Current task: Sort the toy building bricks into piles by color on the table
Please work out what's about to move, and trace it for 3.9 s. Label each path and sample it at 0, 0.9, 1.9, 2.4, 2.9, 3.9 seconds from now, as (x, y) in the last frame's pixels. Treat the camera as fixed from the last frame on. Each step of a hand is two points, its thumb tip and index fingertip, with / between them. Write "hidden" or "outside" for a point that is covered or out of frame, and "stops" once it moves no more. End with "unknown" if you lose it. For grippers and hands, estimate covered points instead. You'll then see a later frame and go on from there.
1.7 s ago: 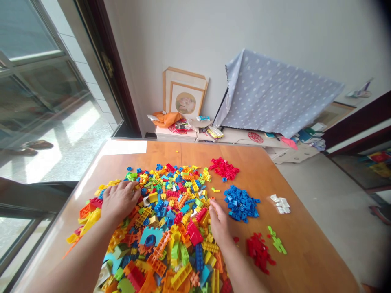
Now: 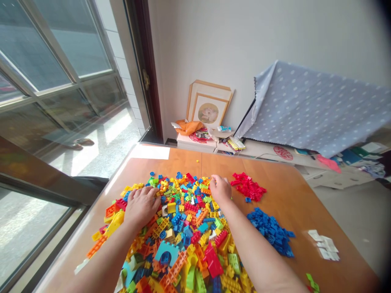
handful of small blue bricks: hidden hidden (202, 180) (202, 182) (212, 180) (206, 178)
left hand: (160, 196)/(159, 191) (159, 196)/(160, 192) (178, 192)/(180, 189) (158, 175)/(157, 170) unknown
right hand: (214, 180)/(211, 177) (204, 174)/(202, 174) (201, 182)/(202, 183) (200, 184)/(203, 185) (208, 174)/(206, 172) (205, 181)/(205, 181)

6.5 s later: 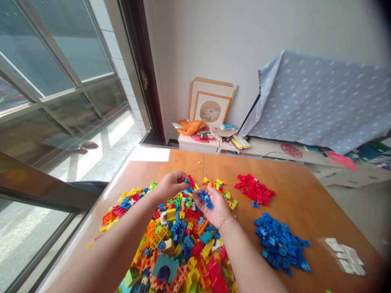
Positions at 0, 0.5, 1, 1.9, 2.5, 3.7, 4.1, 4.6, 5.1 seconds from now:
handful of small blue bricks: (206, 199) (217, 227) (262, 246) hidden hidden hidden hidden hidden hidden
left hand: (189, 186)/(188, 184) (211, 231)/(222, 219) (225, 238)/(230, 232) (187, 202)/(185, 198) (165, 193)/(164, 190) (177, 196)/(176, 193) (187, 215)/(189, 202) (190, 231)/(192, 226) (189, 222)/(186, 228)
right hand: (209, 187)/(204, 189) (222, 209)/(215, 210) (264, 238)/(266, 232) (307, 234)/(303, 232) (307, 235)/(304, 232) (300, 228)/(294, 219) (234, 206)/(230, 199) (202, 223)/(202, 214) (203, 244)/(200, 236)

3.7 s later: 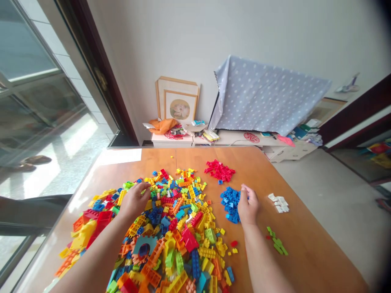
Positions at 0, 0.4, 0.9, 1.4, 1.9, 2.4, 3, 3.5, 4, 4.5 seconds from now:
left hand: (150, 189)/(150, 187) (162, 203)/(163, 192) (164, 214)/(166, 210) (162, 205)/(161, 211) (170, 202)/(173, 197) (175, 201)/(183, 193) (170, 212)/(176, 211) (172, 212)/(175, 214) (172, 210)/(173, 213) (166, 192)/(169, 195)
right hand: (244, 190)/(243, 186) (200, 186)/(197, 182) (175, 205)/(175, 199) (175, 220)/(173, 215) (175, 214)/(169, 214) (185, 192)/(183, 191) (184, 192)/(180, 193) stops

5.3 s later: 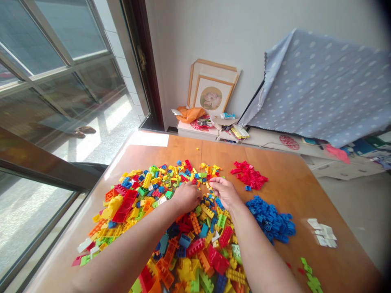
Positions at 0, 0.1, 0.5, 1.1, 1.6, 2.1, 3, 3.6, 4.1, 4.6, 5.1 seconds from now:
handful of small red bricks: hidden hidden (227, 187) (222, 191) hidden hidden (204, 181) hidden hidden hidden (197, 188)
left hand: (198, 199)/(200, 201) (199, 199)/(200, 201) (201, 198)/(201, 198) (208, 189)/(206, 192) (199, 184)/(197, 176) (208, 204)/(209, 201) (184, 179)/(180, 181) (182, 176)/(180, 176) (179, 189)/(184, 188) (172, 199)/(174, 202) (177, 199)/(180, 197)

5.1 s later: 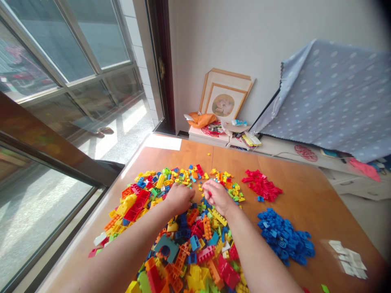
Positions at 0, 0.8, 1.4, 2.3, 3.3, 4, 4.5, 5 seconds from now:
handful of small red bricks: (209, 194) (222, 197) (226, 211) hidden hidden hidden hidden hidden
left hand: (188, 202)/(191, 201) (189, 200)/(189, 200) (198, 195)/(196, 196) (243, 222)/(242, 221) (209, 192)/(207, 189) (195, 189)/(195, 188) (204, 199)/(207, 200) (203, 200)/(204, 197)
right hand: (204, 187)/(204, 190) (219, 186)/(218, 189) (231, 200)/(224, 201) outside outside outside/(320, 281) (239, 229)/(235, 222) (228, 211)/(225, 212)

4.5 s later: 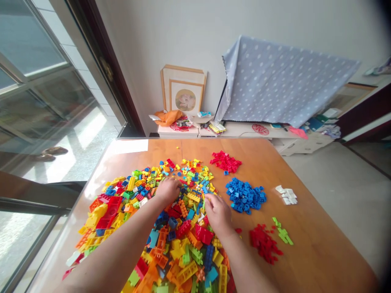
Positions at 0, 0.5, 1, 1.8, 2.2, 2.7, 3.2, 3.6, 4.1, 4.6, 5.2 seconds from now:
few small blue bricks: hidden hidden (206, 188) hidden hidden hidden hidden hidden hidden hidden (182, 171)
left hand: (178, 188)/(181, 188) (177, 189)/(179, 186) (176, 186)/(178, 185) (169, 181)/(170, 182) (166, 182)/(166, 183) (153, 173)/(155, 171) (161, 183)/(166, 180) (170, 190)/(171, 191) (152, 175)/(154, 175) (157, 178)/(157, 182) (144, 179)/(147, 176)
right hand: (207, 201)/(204, 197) (199, 191)/(198, 193) (209, 192)/(207, 190) (197, 175)/(195, 180) (188, 177)/(189, 183) (178, 174)/(176, 173) (175, 175)/(176, 176) (176, 175)/(176, 174) (173, 170)/(172, 170) (172, 172)/(171, 171) (182, 168)/(181, 167)

